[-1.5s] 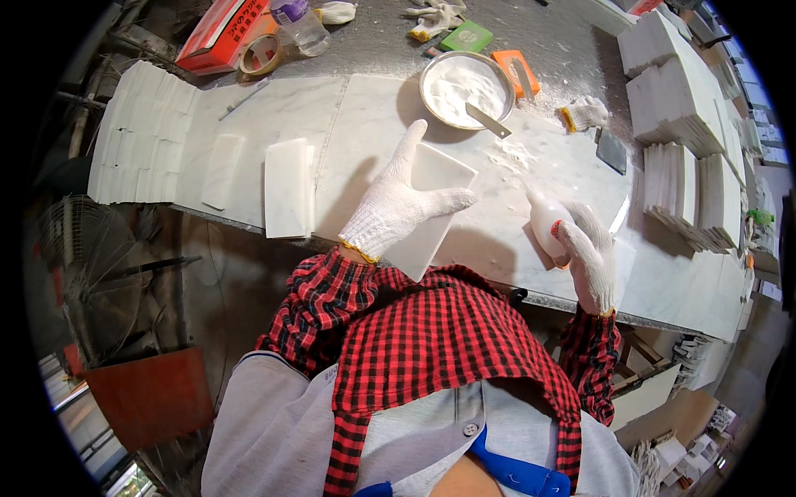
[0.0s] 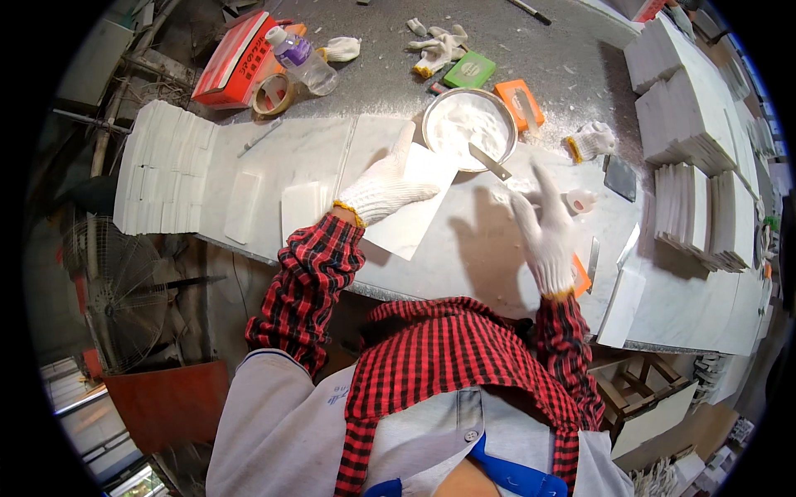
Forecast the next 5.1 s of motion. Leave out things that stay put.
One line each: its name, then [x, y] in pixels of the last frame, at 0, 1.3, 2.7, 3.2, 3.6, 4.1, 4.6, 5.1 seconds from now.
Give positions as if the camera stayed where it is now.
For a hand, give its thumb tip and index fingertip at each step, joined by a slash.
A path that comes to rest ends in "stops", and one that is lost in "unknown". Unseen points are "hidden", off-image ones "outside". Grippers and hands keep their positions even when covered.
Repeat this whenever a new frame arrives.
white marble tile: [410, 205] [421, 165] [403, 229] [414, 223] [422, 228] [415, 227] stops
flat metal scraper blade: [489, 162] [511, 169] [497, 243] [503, 238] [489, 229] [455, 216] [452, 224] [455, 228]
left hand: [437, 189]/[414, 125] [455, 149]/[448, 85] [416, 256]/[401, 194] [420, 238]/[425, 189] [432, 252]/[433, 197] [437, 247]/[437, 202] stops
right hand: [520, 200]/[536, 173] [517, 188]/[519, 172] [501, 257]/[507, 232] [515, 258]/[510, 242] [510, 240]/[507, 230] [476, 220]/[467, 207] [477, 235]/[465, 217] [476, 240]/[473, 223]

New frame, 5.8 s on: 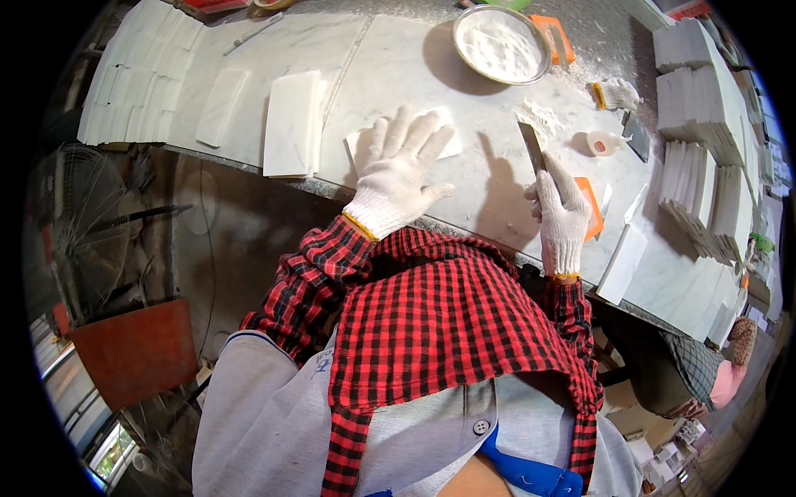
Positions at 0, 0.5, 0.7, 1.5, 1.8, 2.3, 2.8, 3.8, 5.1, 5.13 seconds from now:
white marble tile: [404, 142] [411, 138] [410, 138] [422, 112] [416, 116] [415, 132] [420, 120] [459, 149] [475, 161] [475, 160]
flat metal scraper blade: [532, 148] [511, 156] [505, 159] [459, 112] [449, 114] [508, 145] [509, 142] [521, 126] [513, 138] [514, 136]
left hand: [445, 184]/[445, 128] [423, 176]/[435, 127] [415, 165]/[431, 120] [426, 116]/[436, 98] [418, 116]/[423, 104] [416, 151]/[422, 113] [420, 143]/[418, 103] [506, 167]/[430, 89] [472, 163]/[464, 131] [472, 164]/[464, 131]
right hand: [541, 175]/[543, 157] [526, 181]/[524, 164] [521, 183]/[518, 166] [468, 135]/[454, 118] [471, 142]/[450, 126] [524, 174]/[512, 157] [526, 176]/[514, 156] [536, 162]/[524, 139] [531, 180]/[508, 154] [531, 180]/[508, 153]

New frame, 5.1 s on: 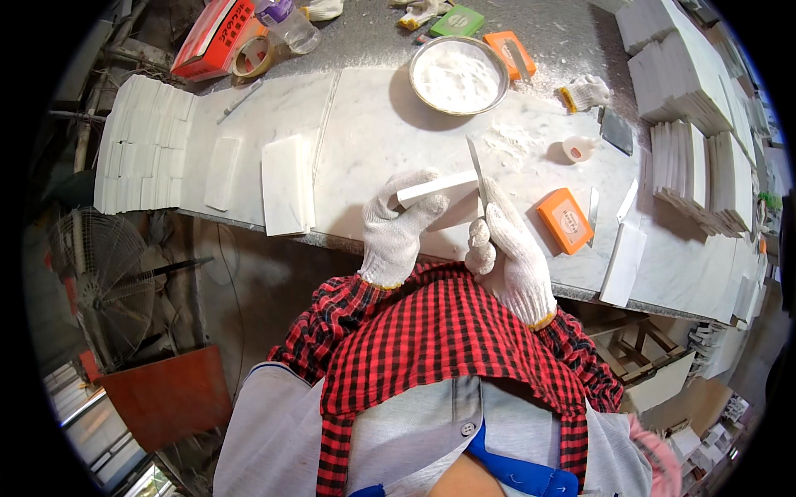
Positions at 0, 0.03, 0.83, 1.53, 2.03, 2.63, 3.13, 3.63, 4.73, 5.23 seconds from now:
white marble tile: [442, 199] [442, 198] [445, 211] [435, 197] [443, 202] [457, 220] [486, 225] [460, 208] [528, 214] [558, 226]
flat metal scraper blade: [476, 169] [477, 167] [507, 130] [489, 154] [492, 160] [491, 171] [491, 181] [488, 113] [482, 116] [482, 116]
left hand: [438, 202]/[428, 173] [439, 203]/[428, 173] [431, 193]/[432, 170] [413, 154]/[418, 145] [423, 162]/[429, 154] [454, 201]/[464, 189] [464, 245]/[474, 203] [432, 236]/[455, 201] [530, 244]/[560, 209] [534, 198]/[539, 195]
right hand: [497, 207]/[477, 184] [497, 207]/[477, 183] [526, 182]/[498, 163] [513, 189]/[500, 164] [507, 190]/[497, 172] [501, 213]/[488, 196] [508, 219]/[492, 203] [513, 132]/[505, 113] [575, 219]/[558, 198] [606, 239]/[584, 219]

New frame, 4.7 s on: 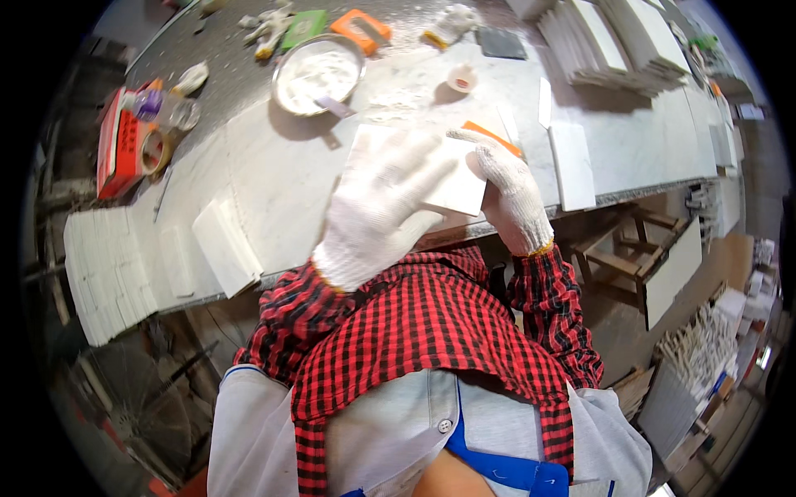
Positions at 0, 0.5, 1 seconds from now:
white marble tile: [420, 171] [467, 166] [482, 146]
left hand: [432, 200]/[440, 150] [419, 153]/[433, 146] [437, 153]/[446, 142]
right hand: [477, 150]/[454, 139] [528, 153]/[497, 144] [515, 200]/[501, 169]

